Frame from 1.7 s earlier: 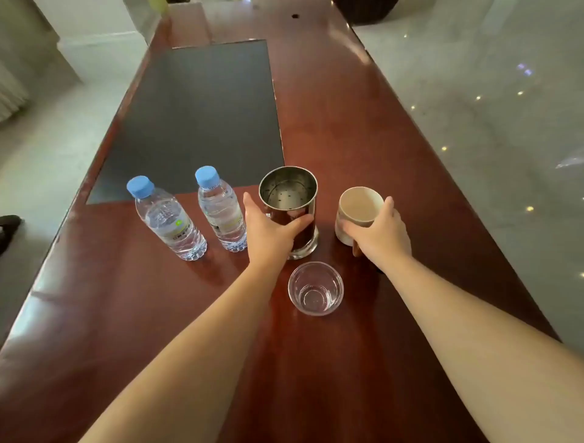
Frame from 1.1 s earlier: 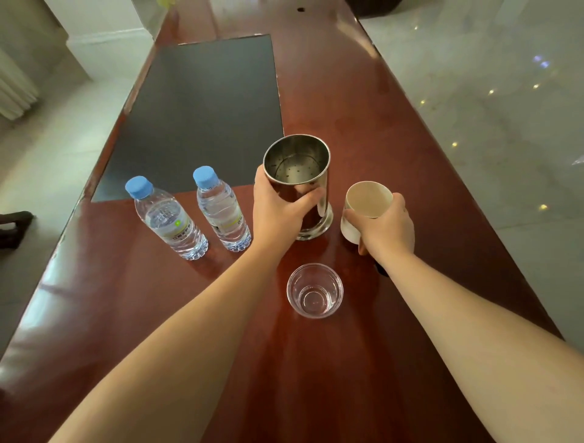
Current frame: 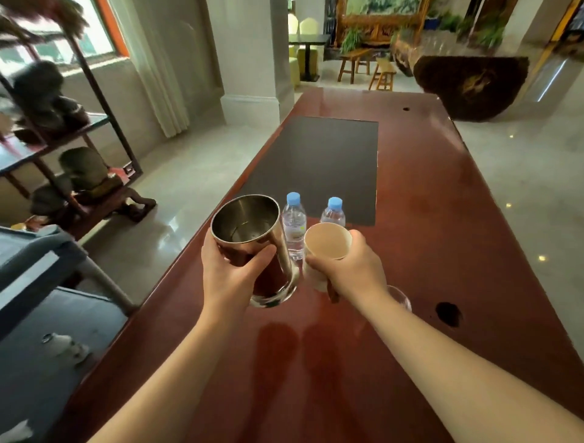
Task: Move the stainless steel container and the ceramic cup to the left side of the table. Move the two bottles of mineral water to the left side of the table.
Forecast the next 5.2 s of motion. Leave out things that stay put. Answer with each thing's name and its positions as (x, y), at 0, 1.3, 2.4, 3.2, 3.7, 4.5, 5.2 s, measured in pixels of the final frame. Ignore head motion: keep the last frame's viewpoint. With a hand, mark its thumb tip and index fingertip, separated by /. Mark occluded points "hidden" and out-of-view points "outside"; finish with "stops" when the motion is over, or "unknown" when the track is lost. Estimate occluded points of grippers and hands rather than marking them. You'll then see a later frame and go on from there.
stainless steel container: (255, 248) (95, 353) stops
cream ceramic cup with brown handle: (327, 253) (153, 290) stops
water bottle with blue cap: (294, 227) (294, 227) (294, 227) (294, 227) (294, 227) (240, 220) (181, 243)
water bottle with blue cap: (332, 219) (332, 219) (332, 219) (332, 219) (332, 219) (313, 227) (229, 220)
left hand: (275, 251)/(236, 218) (109, 351)/(55, 345) (81, 329)/(17, 338) (295, 242)/(266, 228) (307, 233)/(280, 214) (255, 217)/(233, 208) (192, 234)/(165, 238)
right hand: (306, 254)/(335, 240) (129, 302)/(159, 278) (208, 250)/(240, 225) (359, 228)/(388, 221) (318, 229)/(345, 215) (297, 223)/(313, 217) (212, 219)/(226, 209)

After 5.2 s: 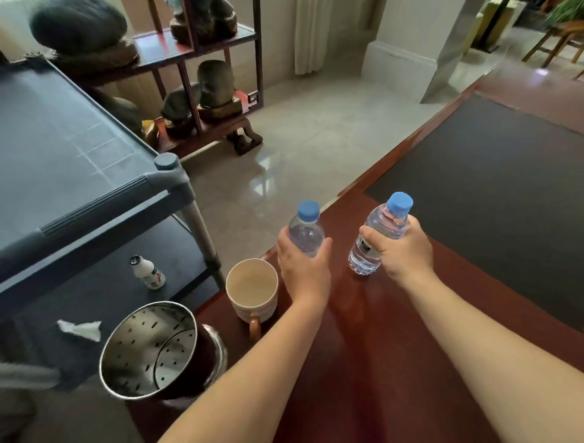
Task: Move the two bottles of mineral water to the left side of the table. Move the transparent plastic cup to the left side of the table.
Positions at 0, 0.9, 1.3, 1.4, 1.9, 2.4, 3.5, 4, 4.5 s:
water bottle with blue cap: (379, 235) (353, 211) stops
transparent plastic cup: outside outside outside outside outside outside (437, 394) (314, 354) (300, 351)
left hand: (328, 238)/(290, 225) (333, 244)/(286, 229) (347, 295)/(300, 276) (360, 332)/(326, 304) outside outside outside outside outside
right hand: (362, 228)/(382, 219) (331, 210)/(351, 204) (384, 222)/(422, 207) (415, 240)/(451, 220) outside outside (411, 404)/(467, 351) (291, 371)/(336, 308) (277, 370)/(320, 306)

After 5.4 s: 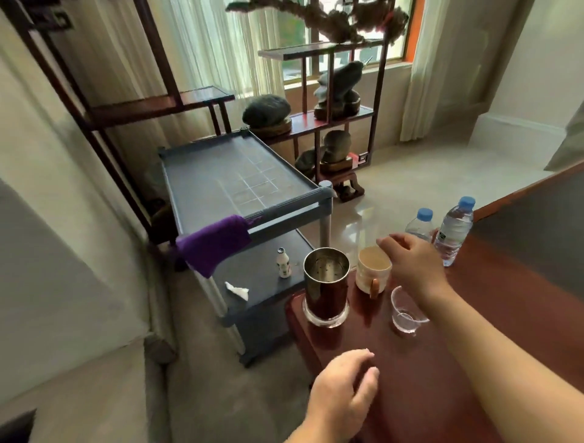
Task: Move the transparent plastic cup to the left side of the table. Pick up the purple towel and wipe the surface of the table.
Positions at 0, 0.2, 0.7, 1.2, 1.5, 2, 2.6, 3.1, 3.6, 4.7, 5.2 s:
purple towel: (214, 243) (214, 243) (214, 243) (213, 242) (209, 238) (237, 223) (457, 291) outside outside outside outside
left hand: (378, 373)/(375, 351) (292, 296)/(299, 289) (176, 250)/(173, 249) (189, 239)/(190, 240) (182, 236)/(179, 224) (207, 206)/(215, 195) (439, 247)/(471, 256) outside outside outside/(483, 438) outside/(486, 438)
right hand: (379, 236)/(384, 235) (321, 208)/(328, 207) (242, 207)/(254, 199) (229, 219)/(242, 210) (224, 221)/(223, 215) (262, 214)/(255, 199) (508, 283)/(482, 301) outside outside outside outside

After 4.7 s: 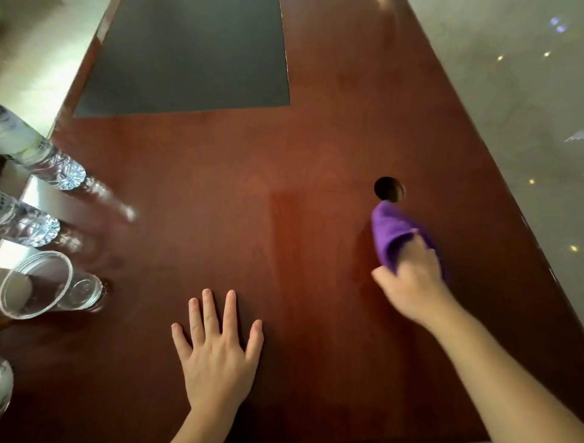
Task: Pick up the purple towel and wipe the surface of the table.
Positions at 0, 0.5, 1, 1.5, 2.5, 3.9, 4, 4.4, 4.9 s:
purple towel: (401, 237) (379, 254) (389, 251) (278, 213) (430, 241) hidden hidden hidden hidden
right hand: (370, 269)/(386, 234) (353, 260)/(363, 242) (361, 238)/(373, 226) (248, 202)/(257, 190) (405, 236)/(421, 226) unknown

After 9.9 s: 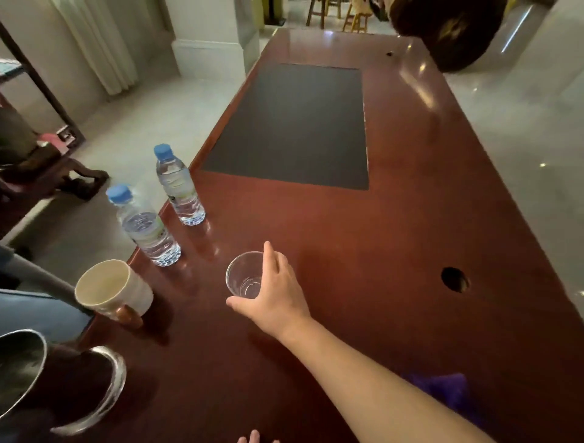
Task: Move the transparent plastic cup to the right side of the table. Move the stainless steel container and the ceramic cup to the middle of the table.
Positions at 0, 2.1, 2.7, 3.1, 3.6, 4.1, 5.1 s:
stainless steel container: (53, 382) (53, 382) (53, 382) (46, 382) (76, 362) (181, 288) (369, 210)
cream ceramic cup with brown handle: (114, 291) (114, 291) (114, 291) (127, 287) (159, 288) (269, 247) (442, 232)

